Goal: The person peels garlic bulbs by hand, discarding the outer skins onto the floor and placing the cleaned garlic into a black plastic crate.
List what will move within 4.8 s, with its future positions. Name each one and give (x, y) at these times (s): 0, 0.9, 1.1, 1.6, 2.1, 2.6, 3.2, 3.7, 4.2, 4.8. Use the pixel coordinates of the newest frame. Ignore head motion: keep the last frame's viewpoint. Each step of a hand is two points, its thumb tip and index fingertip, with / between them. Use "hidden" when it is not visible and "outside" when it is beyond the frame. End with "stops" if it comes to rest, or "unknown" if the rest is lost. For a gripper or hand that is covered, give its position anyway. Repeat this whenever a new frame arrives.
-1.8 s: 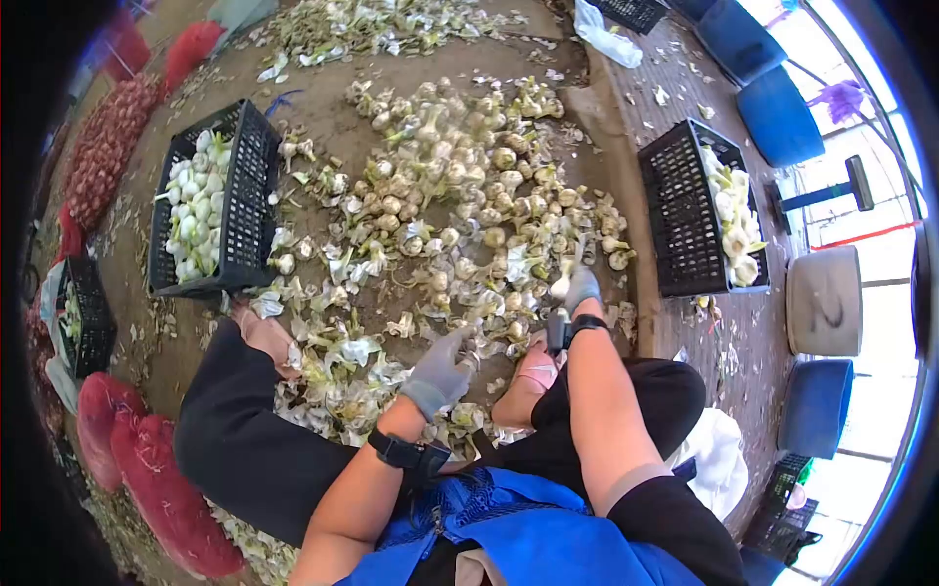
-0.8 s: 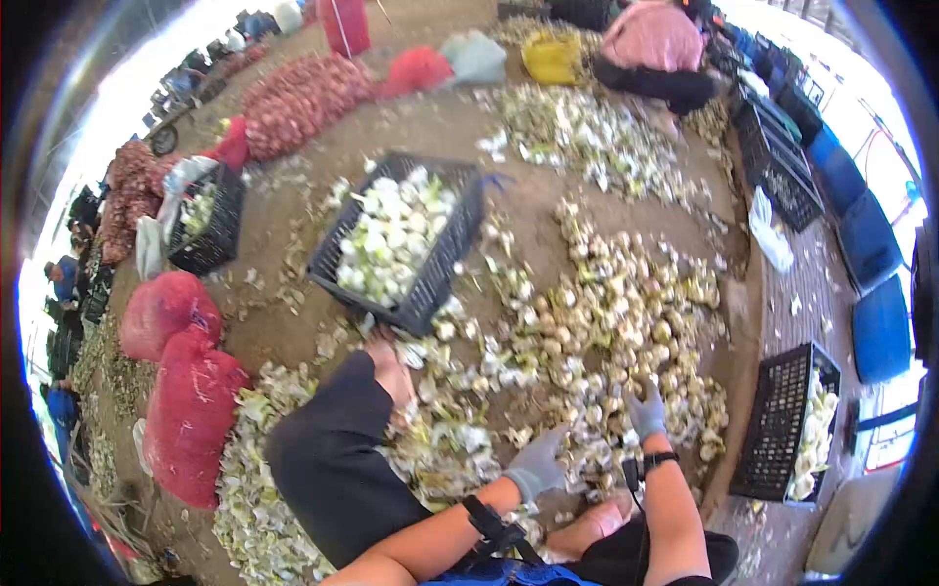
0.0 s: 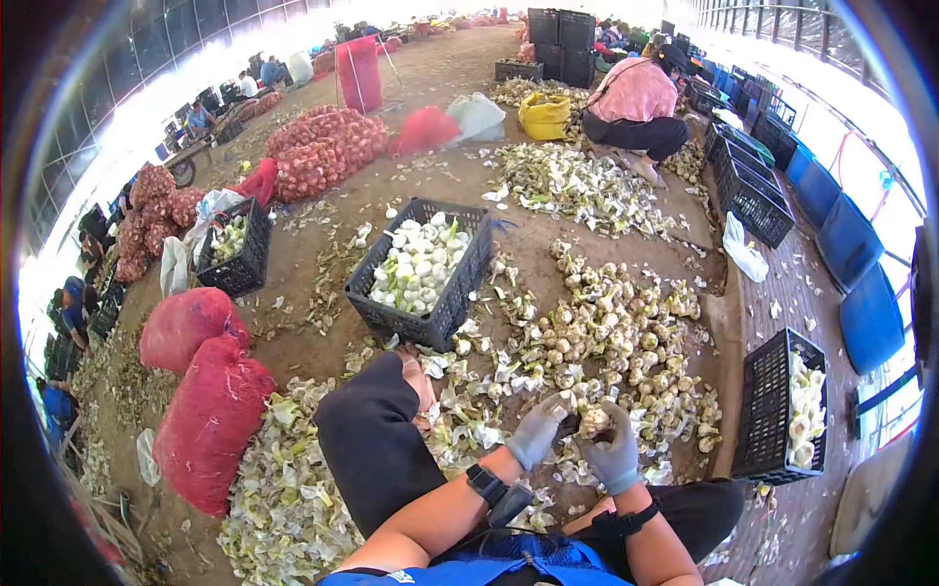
small white garlic bulb: hidden hidden (609, 466) (574, 504) (600, 458) hidden hidden (613, 450) (620, 444) (627, 438)
round garlic bulb: (594, 422) (596, 424) (607, 423) (550, 480) (607, 417) (587, 401) (590, 408) (581, 396) (585, 418) (584, 400)
left hand: (574, 411)/(577, 395) (568, 422)/(582, 400) (577, 426)/(590, 414) (566, 426)/(581, 421) (567, 438)/(572, 397) (572, 418)/(577, 405) (572, 415)/(570, 407) (557, 399)/(559, 390) (573, 423)/(567, 411) (561, 405)/(574, 394)
right hand: (583, 441)/(605, 408) (594, 443)/(605, 406) (625, 420)/(600, 421) (555, 472)/(542, 478) (624, 418)/(598, 419) (602, 423)/(607, 417) (601, 425)/(603, 424) (617, 424)/(619, 407) (599, 428)/(605, 423) (648, 402)/(630, 403)

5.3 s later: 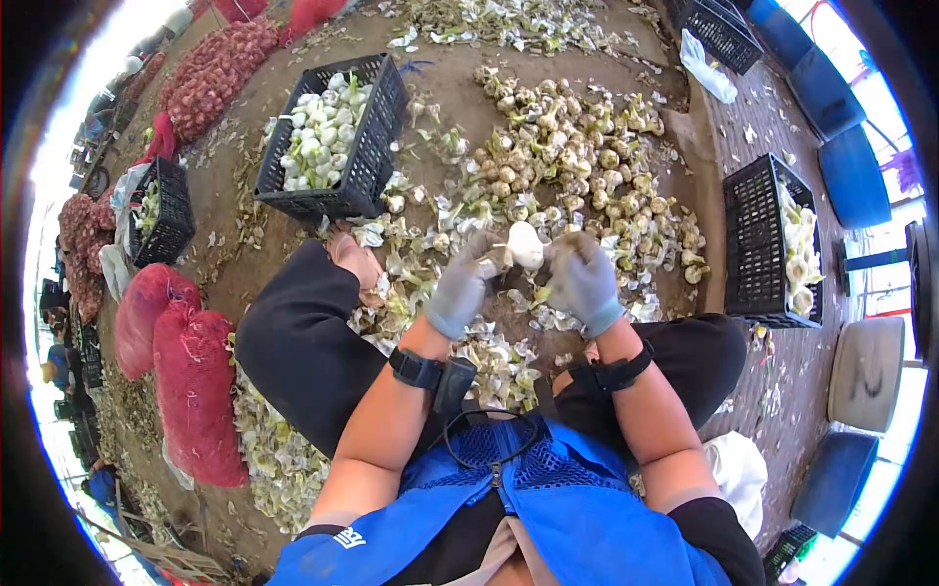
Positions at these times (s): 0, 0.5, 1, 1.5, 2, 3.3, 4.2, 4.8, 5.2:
small white garlic bulb: (479, 204) (369, 146) (293, 113) hidden hidden hidden hidden hidden hidden
round garlic bulb: (524, 245) (553, 262) (312, 111) hidden hidden hidden hidden hidden hidden
garlic bulb with long green stem: hidden hidden hidden hidden hidden (540, 257) (555, 252) (566, 276) (559, 246)
left hand: (502, 262)/(508, 238) (531, 277)/(532, 267) (299, 134)/(305, 127) (404, 209)/(399, 192) (414, 233)/(396, 222) (517, 232)/(523, 217) (522, 255)/(523, 231) (474, 240)/(475, 227) (532, 279)/(537, 247)
right hand: (556, 251)/(554, 251) (573, 239)/(559, 240) (533, 290)/(536, 277) (525, 298)/(533, 289) (523, 310)/(531, 306) (541, 278)/(556, 253) (547, 264)/(550, 249) (563, 273)/(551, 239) (586, 230)/(558, 229)

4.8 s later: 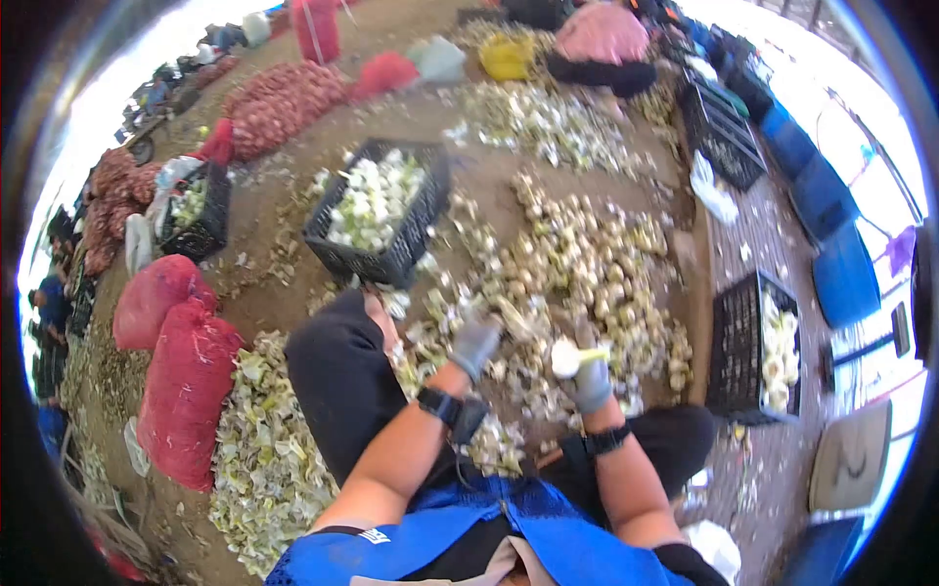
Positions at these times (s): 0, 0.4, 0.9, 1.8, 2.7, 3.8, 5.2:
garlic bulb with long green stem: (568, 357) (565, 334) (548, 319) (558, 331) (541, 343) (552, 359) (543, 328)
left hand: (495, 323)/(496, 313) (540, 357)/(549, 332) (528, 334)/(528, 317) (538, 340)/(541, 323) (520, 325)/(529, 314) (521, 340)/(531, 329) (522, 331)/(523, 326)
right hand: (565, 355)/(560, 328) (588, 324)/(565, 322) (562, 341)/(566, 329) (551, 347)/(566, 321) (546, 356)/(545, 340) (570, 329)/(542, 324) (562, 345)/(564, 337)

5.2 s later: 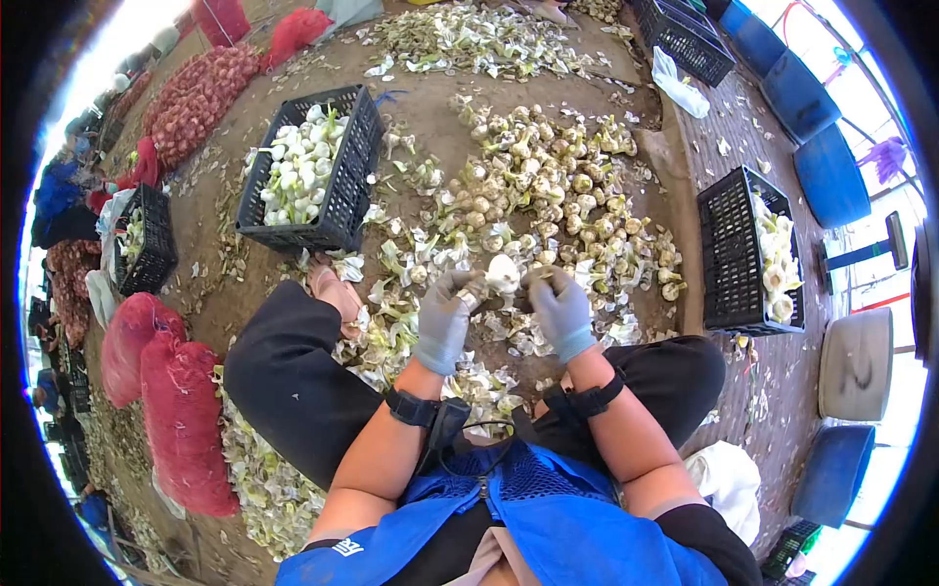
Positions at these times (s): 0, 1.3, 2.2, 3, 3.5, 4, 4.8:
garlic bulb with long green stem: (502, 274) (501, 273) (516, 339) hidden hidden (528, 299) hidden
garlic bulb with short stem: hidden hidden hidden hidden hidden (511, 255) (523, 303)
left hand: (475, 284)/(476, 277) (474, 289)/(489, 285) (499, 366)/(499, 346) (505, 346)/(509, 330) (496, 326)/(498, 310) (489, 282)/(477, 260) (490, 293)/(501, 271)
right hand: (528, 289)/(530, 278) (523, 299)/(521, 262) (508, 321)/(508, 317) (492, 295)/(488, 289) (535, 224)/(559, 224) (509, 274)/(512, 239) (516, 320)/(535, 282)

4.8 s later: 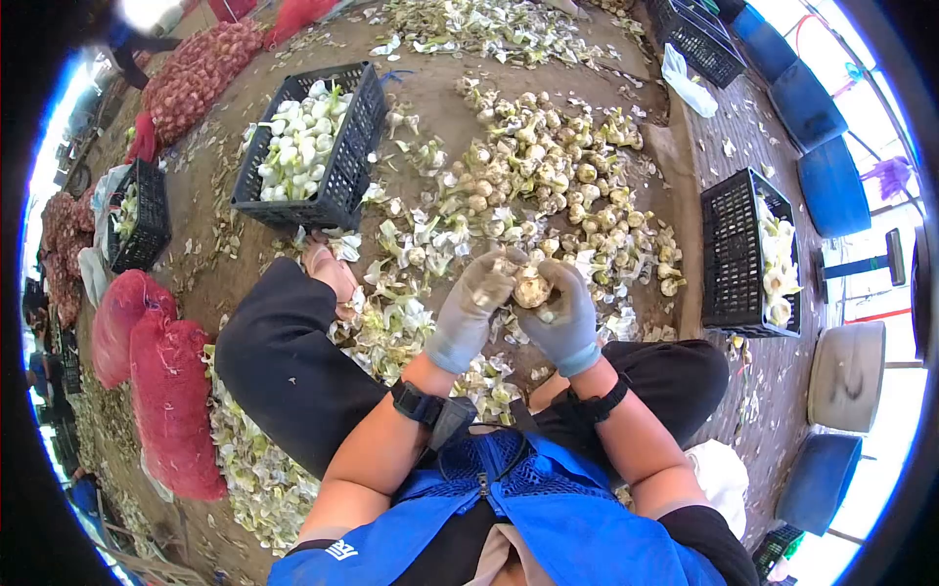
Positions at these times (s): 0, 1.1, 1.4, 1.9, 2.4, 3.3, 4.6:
garlic bulb with long green stem: hidden (564, 329) (558, 332) (555, 329) (549, 330) (540, 326) hidden
left hand: (499, 277)/(510, 254) (500, 304)/(518, 276) (498, 312)/(515, 300) (494, 299)/(502, 267) (503, 290)/(501, 279) (504, 307)/(509, 276) (484, 346)/(488, 335)
right hand: (521, 307)/(544, 267) (566, 279)/(533, 279) (563, 275)/(534, 288) (545, 287)/(527, 285) (540, 287)/(524, 289) (541, 281)/(530, 304) (406, 245)/(400, 220)

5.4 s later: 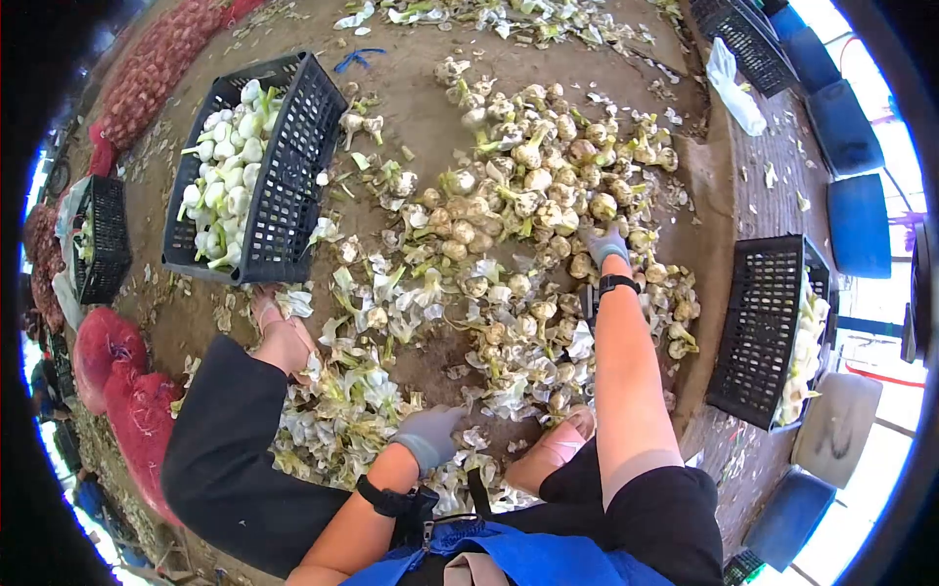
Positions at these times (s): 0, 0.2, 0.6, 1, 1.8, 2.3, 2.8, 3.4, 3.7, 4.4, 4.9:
large garlic bulb: hidden (603, 242) (462, 372) (476, 498) (504, 527) (509, 514) (512, 524) (488, 537) (488, 547) (453, 494) (484, 490)
left hand: (456, 437)/(463, 412) (463, 430)/(470, 402) (444, 403)/(404, 359) (440, 482)/(449, 454) (446, 516)/(473, 501) (439, 496)/(447, 482) (464, 507)/(464, 501) (475, 545)/(482, 532) (472, 528)/(467, 511) (411, 501)/(413, 482) (449, 508)/(448, 502)
right hand: (583, 232)/(608, 224) (598, 229)/(613, 225) (475, 381)/(466, 339) (465, 509)/(471, 512) (507, 554)/(521, 506) (528, 499)/(511, 471) (549, 505)/(509, 475) (509, 531)/(514, 482) (496, 559)/(509, 486) (543, 498)/(529, 469) (506, 504)/(513, 489)

